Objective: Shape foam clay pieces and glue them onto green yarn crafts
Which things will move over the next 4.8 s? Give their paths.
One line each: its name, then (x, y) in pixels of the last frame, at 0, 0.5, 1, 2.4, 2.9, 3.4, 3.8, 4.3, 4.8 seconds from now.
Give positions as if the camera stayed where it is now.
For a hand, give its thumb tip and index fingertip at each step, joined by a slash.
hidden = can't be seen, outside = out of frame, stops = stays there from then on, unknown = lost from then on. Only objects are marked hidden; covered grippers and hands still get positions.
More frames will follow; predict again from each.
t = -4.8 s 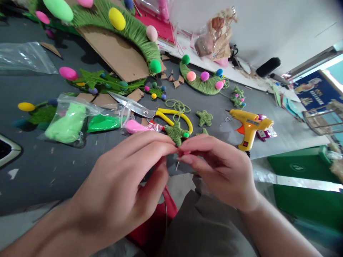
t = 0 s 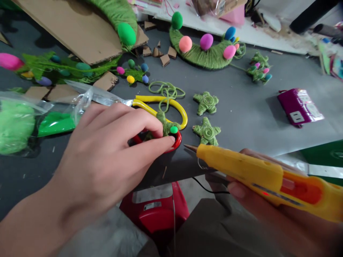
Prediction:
yellow hot glue gun: hidden (272, 178) (274, 183) (315, 124) (275, 105) (274, 109) stops
small pink clay ball: hidden (168, 142) (162, 131) stops
bag of light green clay: (14, 126) (14, 126) (14, 126) (14, 126) (14, 126) (18, 127) (12, 136) (49, 190) (61, 197)
left hand: (158, 138)/(168, 147) (157, 152)/(161, 150) (144, 141)/(155, 131) (89, 144)/(104, 90) (79, 146)/(94, 106) (10, 139)/outside outside unknown

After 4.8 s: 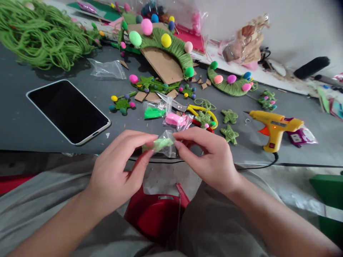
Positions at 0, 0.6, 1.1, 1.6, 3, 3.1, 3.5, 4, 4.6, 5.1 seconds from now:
bag of light green clay: (162, 144) (168, 148) (168, 151) (145, 133) (162, 142) (155, 137) (153, 128) stops
small light green clay piece: hidden hidden hidden hidden (194, 144) (200, 148) (191, 145) (190, 147) (198, 145) (200, 151)
left hand: (149, 151)/(160, 140) (155, 154)/(166, 142) (157, 156)/(164, 143) (136, 138)/(144, 124) (158, 147)/(166, 135) (154, 143)/(161, 130) (169, 156)/(183, 136) (165, 150)/(179, 146) (152, 135)/(160, 125) (151, 123)/(157, 114)
right hand: (179, 145)/(172, 141) (175, 159)/(174, 145) (178, 153)/(179, 154) (200, 139)/(202, 154) (201, 138)/(204, 150) (203, 138)/(206, 150) (195, 145)/(193, 145) (196, 148)/(191, 145) (199, 149)/(198, 150) (200, 151)/(196, 152)

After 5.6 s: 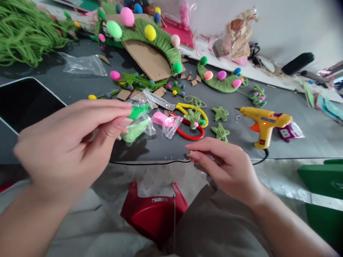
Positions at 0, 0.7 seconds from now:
right hand: (192, 153)/(185, 150) (195, 159)/(190, 157)

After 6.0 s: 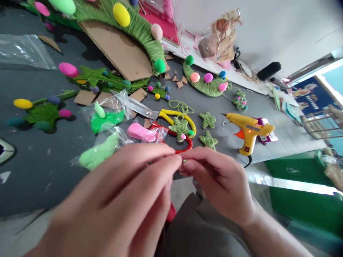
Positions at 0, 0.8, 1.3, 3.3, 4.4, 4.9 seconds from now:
small light green clay piece: (185, 161) hidden hidden (171, 116) (176, 124) hidden
left hand: (146, 181)/(174, 154) (181, 154)/(195, 149) (190, 110)/(193, 99) (169, 115)/(177, 110) (170, 120)/(181, 120) (172, 123)/(183, 125)
right hand: (183, 168)/(178, 160) (207, 161)/(187, 162) (244, 151)/(258, 162) unknown

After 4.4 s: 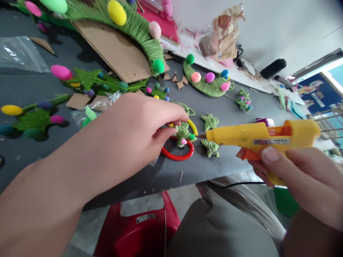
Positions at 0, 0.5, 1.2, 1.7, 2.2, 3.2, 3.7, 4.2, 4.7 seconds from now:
yellow hot glue gun: hidden hidden (277, 134) (276, 133) (283, 131) (277, 132) stops
left hand: (169, 124)/(181, 125) (172, 128)/(183, 129) (163, 128)/(180, 137) (163, 124)/(177, 129) (154, 137)/(170, 117) (166, 127)/(174, 136) (167, 129)/(174, 136) (161, 129)/(171, 123) (165, 128)/(177, 132)

